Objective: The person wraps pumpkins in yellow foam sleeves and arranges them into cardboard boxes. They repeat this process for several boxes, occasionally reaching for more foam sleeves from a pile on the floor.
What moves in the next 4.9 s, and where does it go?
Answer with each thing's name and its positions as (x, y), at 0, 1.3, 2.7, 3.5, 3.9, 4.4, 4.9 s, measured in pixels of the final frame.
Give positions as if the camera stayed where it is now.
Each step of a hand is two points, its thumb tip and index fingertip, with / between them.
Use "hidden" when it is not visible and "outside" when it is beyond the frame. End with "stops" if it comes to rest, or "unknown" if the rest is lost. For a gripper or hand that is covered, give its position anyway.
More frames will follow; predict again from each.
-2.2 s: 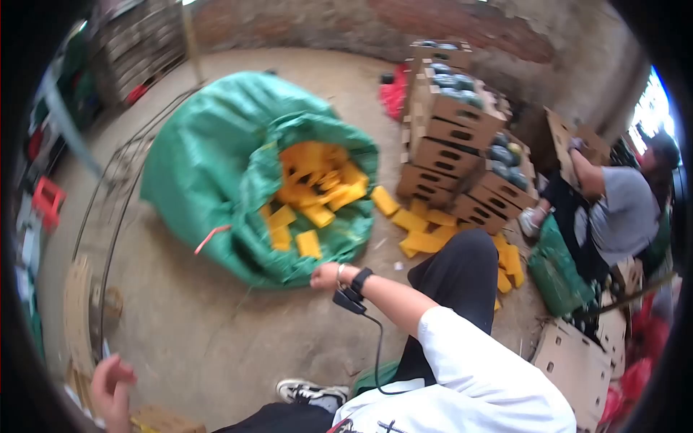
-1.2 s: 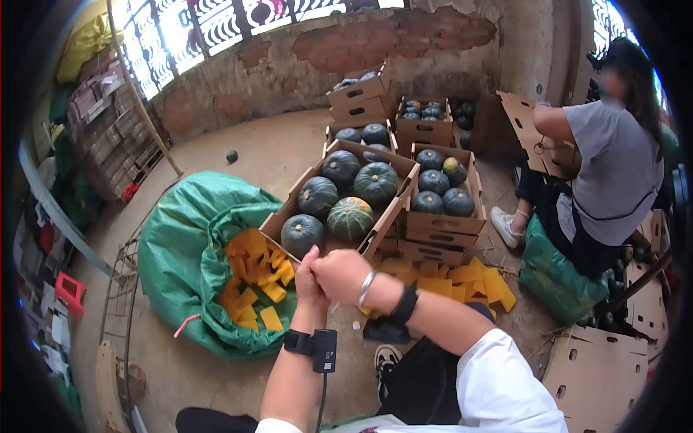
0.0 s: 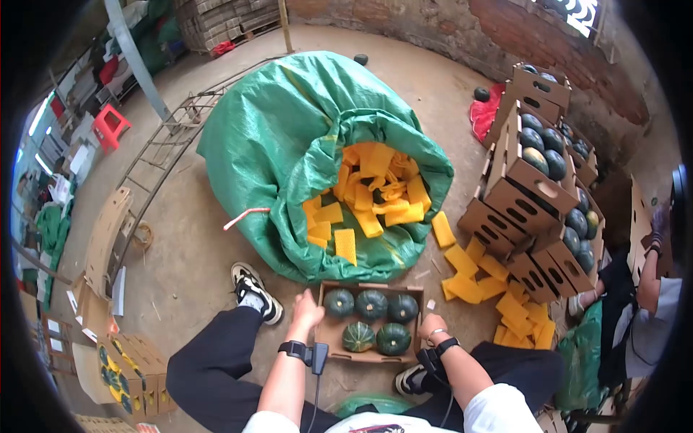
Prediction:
green sack of foam sleeves: (325, 168) (336, 144) (345, 160) (346, 157) (341, 162) (336, 151) (348, 169)
left hand: (321, 308)/(312, 290) (260, 180)/(248, 174) (296, 239)/(308, 233) (344, 219)/(350, 211) (328, 248)/(327, 258) (325, 125)/(331, 107) (339, 94)/(336, 91)
right hand: (422, 325)/(426, 323) (346, 178)/(353, 172) (407, 219)/(412, 223) (390, 220)/(384, 217) (438, 185)/(430, 180) (423, 180)/(410, 181) (404, 219)/(430, 207)

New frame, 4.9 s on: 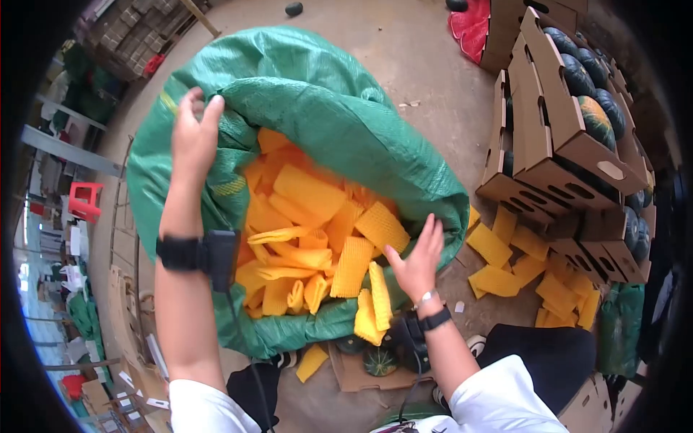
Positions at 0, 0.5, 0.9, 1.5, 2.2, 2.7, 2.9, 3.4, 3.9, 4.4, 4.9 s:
green sack of foam sleeves: (295, 193) (279, 165) (282, 177) (274, 247) stops
dark green pumpkin: (420, 356) (420, 356) (420, 356) (420, 356) (420, 356) (420, 356) (420, 356) (420, 356) (420, 356) (420, 356) (415, 378)
bunch of yellow foam sleeves: (363, 284) (266, 275) (359, 292) (364, 271) (384, 259) (497, 259) (497, 269) (495, 297) stops
yellow foam sleeve: hidden hidden hidden hidden hidden hidden hidden (455, 371) outside outside (308, 376)
left hand: (212, 108)/(211, 101) (251, 310)/(269, 302) (295, 281)/(299, 277) (358, 323)/(344, 300) (360, 292)/(356, 287) (466, 303)/(459, 280) unknown
right hand: (399, 241)/(434, 213) (384, 128)/(374, 133) (436, 215)/(441, 195) (347, 291)/(353, 268) (395, 285)/(392, 266) (544, 310)/(554, 295) unknown

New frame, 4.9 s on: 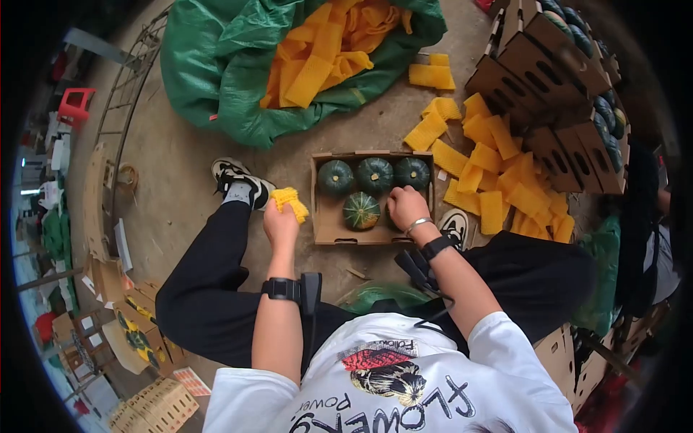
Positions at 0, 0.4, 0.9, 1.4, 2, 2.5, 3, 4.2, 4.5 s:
striped green pumpkin: (361, 211) (353, 208) (370, 196) (380, 242) (363, 219) (370, 218) (356, 234) (371, 233) (364, 231)
dark green pumpkin: (403, 211) (408, 182) stops
yellow foam sleeve: (288, 202) (315, 218) (299, 187) (362, 202) (364, 220) (370, 219) (350, 214) (356, 234) (349, 229)
left hand: (288, 202)/(286, 199) (322, 210)/(313, 218) (299, 187)/(298, 180) (369, 257)/(385, 212) (367, 220)/(343, 195) (342, 206)/(347, 197) (329, 211)/(344, 207) (357, 244)/(363, 209) (345, 250)/(355, 206)
right hand: (387, 200)/(394, 197) (352, 227)/(346, 191) (392, 166)/(364, 167) (384, 205)/(366, 210) (390, 198)/(377, 195) (399, 186)/(369, 193) (352, 261)/(356, 205) (404, 195)/(381, 193) (393, 208)/(363, 211)

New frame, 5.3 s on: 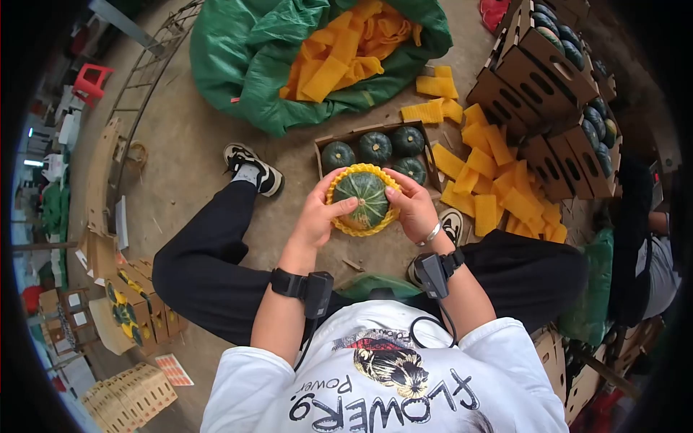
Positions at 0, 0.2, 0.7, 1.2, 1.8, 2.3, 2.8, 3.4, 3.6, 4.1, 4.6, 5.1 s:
striped green pumpkin: (362, 199) (365, 203) (375, 217) (351, 184) (347, 188) (344, 176) (344, 176) (344, 176) (344, 176) (344, 176) (344, 176) (343, 187)
dark green pumpkin: (338, 157) (338, 157) (338, 157) (338, 157) (338, 157) (338, 157) (338, 157) (335, 155) (321, 164) (350, 194) (344, 209) (332, 146)
yellow foam sleeve: (362, 200) (365, 201) (375, 217) (355, 187) (347, 189) (343, 171) (343, 171) (343, 171) (343, 171) (343, 171) (343, 171) (340, 184)
yellow foam sleeve: (448, 161) (448, 161) (448, 161) (448, 161) (441, 157) (370, 218) (350, 193) (301, 182) (305, 162) (345, 177) (350, 208) (339, 146)
left hand: (353, 200)/(346, 170) (357, 200)/(350, 174) (373, 219)/(354, 184) (361, 196)/(359, 167) (346, 206)/(360, 179) (367, 199)/(369, 177) (337, 185)/(336, 182) (297, 183)/(302, 172) (321, 168)/(314, 156) (334, 193)/(338, 170) (357, 225)/(344, 185) (346, 151)/(329, 127)
right hand: (385, 193)/(383, 172) (413, 172)/(382, 166) (396, 190)/(375, 189) (385, 213)/(378, 209) (447, 153)/(447, 140) (374, 201)/(370, 192) (368, 198)/(368, 186) (333, 168)/(330, 139) (320, 180)/(308, 146) (377, 160)/(377, 163) (359, 188)/(342, 190) (341, 198)/(345, 177)

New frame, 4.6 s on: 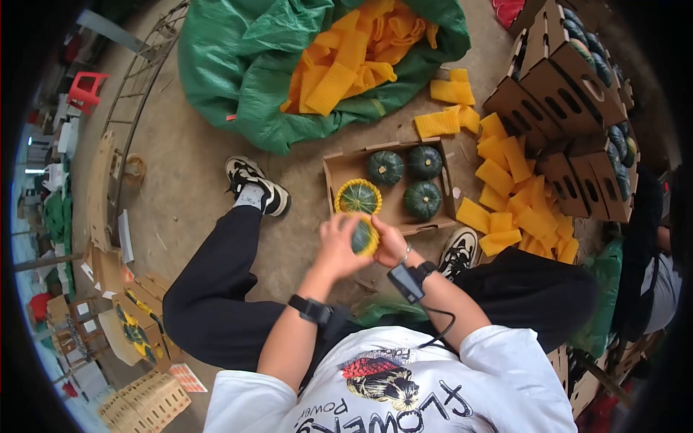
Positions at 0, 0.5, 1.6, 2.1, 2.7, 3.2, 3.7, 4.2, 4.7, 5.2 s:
striped green pumpkin: (358, 199) (355, 212) (363, 219) stops
dark green pumpkin: (356, 236) (341, 163) (352, 178) stops
dark green pumpkin: (386, 168) (386, 168) (386, 168) (386, 168) (386, 168) (386, 168) (386, 169) (418, 225) (406, 256) (402, 240)
yellow foam sleeve: (358, 198) (352, 210) (363, 219) stops
yellow foam sleeve: (363, 236) (348, 164) (353, 177) stops
yellow foam sleeve: (437, 123) (437, 123) (437, 123) (445, 133) (407, 249) (388, 229) (349, 210) (357, 210) (389, 243) (404, 242)
left hand: (370, 258)/(357, 215) (357, 174)/(337, 146) (366, 193)/(367, 163) (332, 203)/(328, 207) (412, 246)/(412, 202) (360, 233)/(358, 216) (365, 229)/(357, 213) (354, 208)/(358, 200) (396, 278)/(415, 235) (403, 247)/(391, 212)
right hand: (372, 216)/(353, 217) (352, 223)/(356, 198) (368, 225)/(368, 213) (452, 143)/(447, 125) (410, 231)/(404, 218) (412, 230)/(414, 221) (384, 185)/(380, 148) (409, 247)/(430, 199) (432, 223)/(415, 215) (437, 212)/(421, 205)

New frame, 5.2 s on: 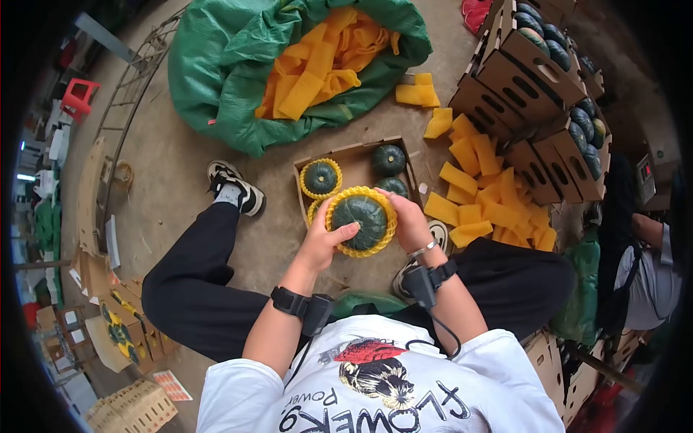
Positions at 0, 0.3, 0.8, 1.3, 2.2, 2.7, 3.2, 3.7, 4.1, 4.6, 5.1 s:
dark green pumpkin: (361, 222) (367, 222) (361, 183) stops
dark green pumpkin: (393, 189) (393, 189) (395, 184) (398, 189) (396, 190) (375, 205) (375, 226) (384, 220) (402, 181) (393, 189) (395, 188)
yellow foam sleeve: (361, 222) (374, 223) (361, 183) stops
yellow foam sleeve: (441, 209) (441, 209) (441, 209) (443, 198) (362, 228) (357, 198) (375, 226) (391, 223) (408, 182) (389, 189) (395, 188)
yellow foam sleeve: (458, 179) (458, 179) (458, 179) (458, 179) (458, 179) (458, 179) (458, 179) (458, 179) (458, 179) (458, 179) (446, 170)
left hand: (358, 224)/(349, 196) (380, 243)/(377, 195) (373, 203)/(370, 170) (355, 190)/(339, 167) (368, 225)/(367, 221) (373, 211)/(366, 190) (374, 231)/(356, 196) (397, 244)/(391, 195) (420, 197)/(410, 169) (380, 193)/(380, 164) (368, 183)/(357, 166)
right hand: (392, 194)/(378, 190) (381, 198)/(369, 202) (393, 200)/(392, 182) (450, 190)/(449, 184) (389, 212)/(393, 200) (373, 232)/(362, 191) (404, 205)/(402, 199) (399, 202)/(383, 202) (419, 208)/(422, 212) (392, 193)/(393, 175) (451, 175)/(448, 167)

